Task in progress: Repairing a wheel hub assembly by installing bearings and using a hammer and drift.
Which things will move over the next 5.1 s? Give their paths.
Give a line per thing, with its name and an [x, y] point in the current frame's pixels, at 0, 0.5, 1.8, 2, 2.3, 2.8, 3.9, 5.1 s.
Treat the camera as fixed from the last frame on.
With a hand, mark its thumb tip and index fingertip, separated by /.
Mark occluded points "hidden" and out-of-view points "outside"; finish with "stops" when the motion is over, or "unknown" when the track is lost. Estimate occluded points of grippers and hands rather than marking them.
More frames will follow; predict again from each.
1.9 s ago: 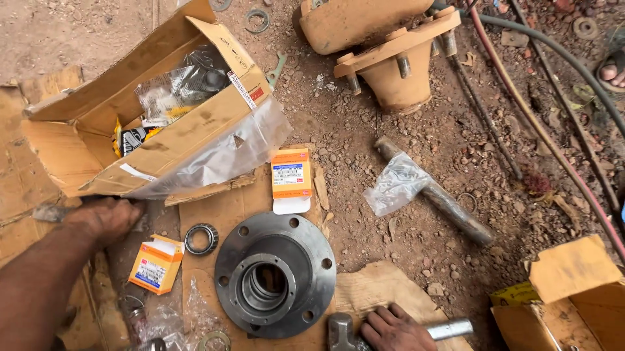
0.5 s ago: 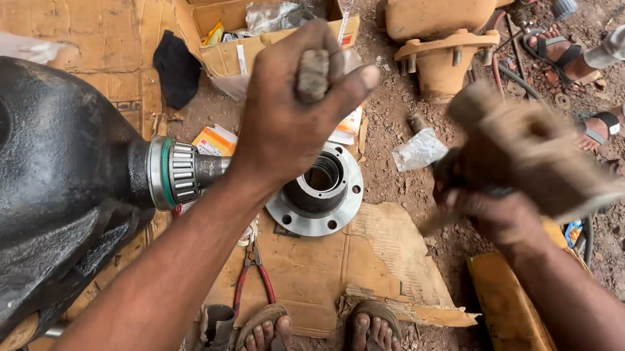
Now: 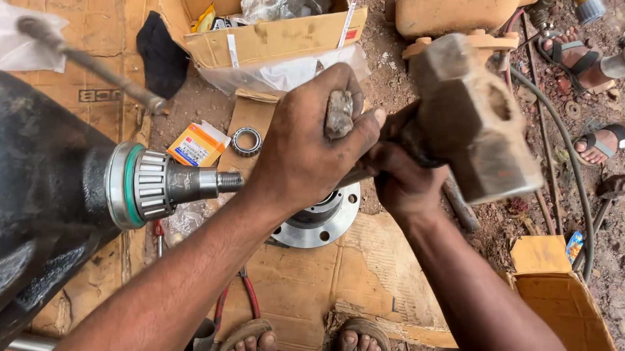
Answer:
steel sledge hammer with metal handle: [449, 137] [429, 142] [435, 142] [434, 149] [511, 139] [489, 193] [556, 125] outside
steel drift bar: [338, 117] [344, 126] [352, 119] [352, 117] [334, 102] [371, 122] [360, 108] [370, 123]
left hand: [379, 114]/[356, 113] [368, 125]/[357, 121] [372, 118]/[359, 109] [374, 121]/[364, 98] [376, 112]/[355, 124] [391, 127]/[373, 131] [389, 114]/[366, 133] [378, 132]/[368, 128]
right hand: [386, 153]/[405, 129] [363, 160]/[366, 140] [367, 156]/[383, 131] [374, 161]/[387, 136] [441, 155]/[455, 139] [480, 217]/[471, 222] [555, 143]/[518, 155] [517, 160]/[499, 187]

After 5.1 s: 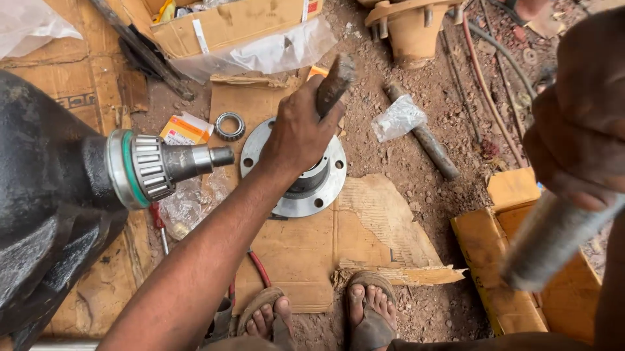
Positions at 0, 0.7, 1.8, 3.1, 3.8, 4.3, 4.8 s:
steel sledge hammer with metal handle: [566, 210] [465, 90] [517, 75] [375, 76] [372, 83] [377, 76] [373, 84]
steel drift bar: [329, 96] [312, 82] [291, 78] [293, 118] [285, 115] stops
left hand: [338, 103]/[329, 101] [343, 86]/[329, 80] [329, 93]/[294, 109] [309, 126]/[307, 112] [305, 118]/[300, 118] [306, 121]/[303, 114] [304, 128]/[302, 116]
right hand: [446, 92]/[440, 122] [473, 88]/[462, 135] [481, 59]/[484, 59] [324, 107]/[337, 86] [323, 111]/[335, 94] [317, 104]/[333, 86] [315, 111]/[329, 97]

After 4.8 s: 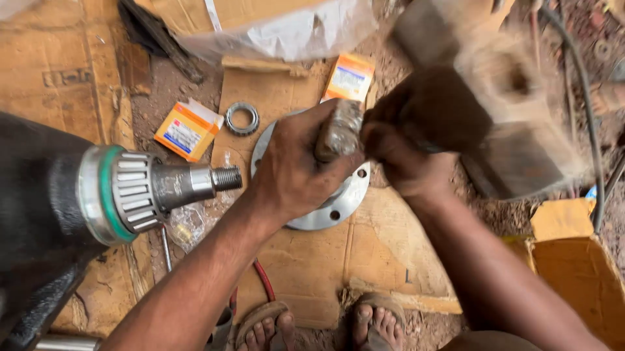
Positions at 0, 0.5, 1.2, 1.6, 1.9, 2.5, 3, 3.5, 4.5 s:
steel sledge hammer with metal handle: [464, 112] [456, 106] [486, 85] [484, 94] [477, 98] [484, 87] [501, 78] [491, 100] outside
steel drift bar: [337, 137] [343, 141] [332, 129] [345, 137] [348, 140] [352, 142] [341, 145] [345, 152] [374, 133]
left hand: [360, 159]/[357, 140] [371, 150]/[366, 139] [367, 139]/[356, 140] [376, 139]/[365, 135] [380, 143]/[376, 134] [373, 143]/[362, 136] [375, 144]/[358, 151] [377, 160]/[361, 166] [391, 150]/[382, 133]
right hand: [375, 133]/[396, 117] [377, 129]/[395, 116] [404, 115]/[423, 95] [405, 114]/[423, 98] [402, 114]/[415, 105] [407, 113]/[422, 106] [419, 112]/[433, 107] [412, 130]/[426, 117] outside

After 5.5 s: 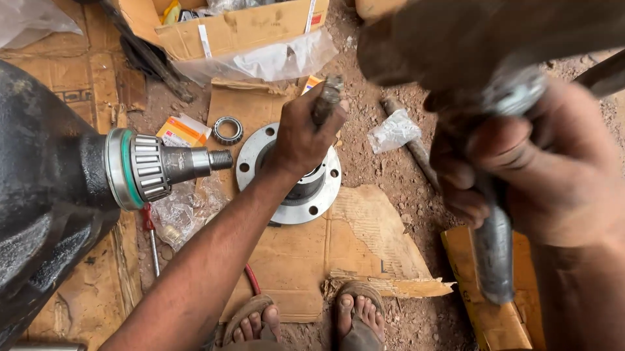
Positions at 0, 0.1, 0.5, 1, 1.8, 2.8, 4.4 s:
steel sledge hammer with metal handle: [488, 112] [452, 106] [439, 119] [469, 89] [479, 119] [374, 236] [374, 226]
steel drift bar: [324, 107] [325, 109] [319, 102] [318, 112] [303, 88] [190, 277] [173, 291]
left hand: [339, 105]/[332, 109] [341, 111]/[335, 114] [342, 98]/[327, 117] [347, 117]/[335, 132] [336, 95]/[327, 109] [222, 256]/[202, 246] [217, 255]/[212, 240]
right hand: [489, 130]/[448, 128] [415, 119]/[413, 132] [443, 125]/[424, 142] [487, 79]/[437, 92] [484, 128]/[438, 121] [368, 250]/[382, 225] [360, 294]/[351, 290]

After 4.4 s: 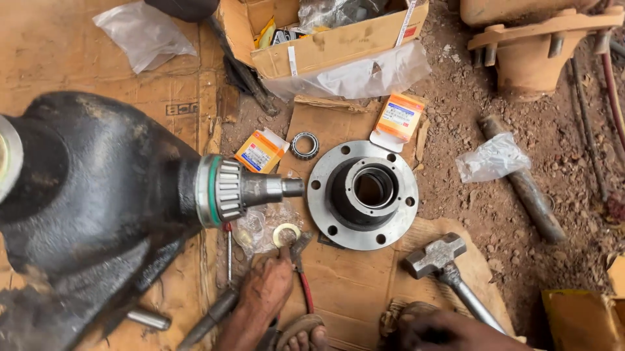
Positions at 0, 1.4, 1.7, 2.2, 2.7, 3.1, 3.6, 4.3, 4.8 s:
steel sledge hammer with metal handle: [449, 275] [582, 235] [580, 213] [576, 162] [554, 154] [566, 145] [514, 163] [517, 170] [522, 169]
steel drift bar: [244, 289] [393, 119] [401, 140] [392, 153] [386, 153] [379, 156] [370, 152] [380, 158] [376, 163]
left hand: [285, 264]/[282, 248] [425, 137]/[400, 123] [428, 154]/[408, 149] [415, 165]/[405, 157] [409, 164]/[400, 159] [404, 164]/[390, 157] [405, 160]/[391, 159] [410, 167]/[399, 164] [408, 168]/[393, 168]
right hand: [422, 347]/[413, 337] [498, 257]/[498, 246] [601, 215]/[585, 206] [479, 176]/[502, 161] [443, 183]/[459, 162] [451, 176]/[462, 160] [436, 183]/[449, 164] [442, 182]/[455, 165] [448, 180]/[458, 164]

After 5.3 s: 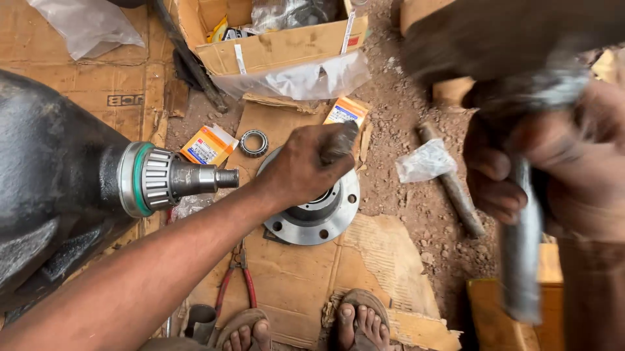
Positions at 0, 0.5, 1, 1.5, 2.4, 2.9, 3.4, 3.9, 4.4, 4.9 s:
steel sledge hammer with metal handle: [522, 102] [467, 131] [424, 117] [468, 148] [574, 104] [455, 174] [415, 145] [500, 116] [424, 181] [421, 156]
steel drift bar: [336, 146] [341, 136] [341, 138] [345, 139] [347, 142] [332, 134] [335, 141] [343, 135] [330, 144] [329, 143]
left hand: [353, 155]/[339, 152] [356, 147]/[339, 150] [361, 147]/[344, 153] [366, 151]/[349, 156] [359, 157]/[343, 159] [353, 150]/[336, 154] [350, 146]/[335, 148] [353, 149]/[341, 144] [361, 151]/[354, 147] [359, 156]/[351, 152]
right hand: [516, 126]/[492, 121] [458, 160]/[441, 165] [435, 151]/[447, 157] [473, 176]/[447, 176] [537, 154]/[510, 162] [454, 193]/[444, 207] [407, 166]/[414, 176] [462, 160]/[434, 172] [431, 205]/[419, 211] [423, 176]/[415, 182]

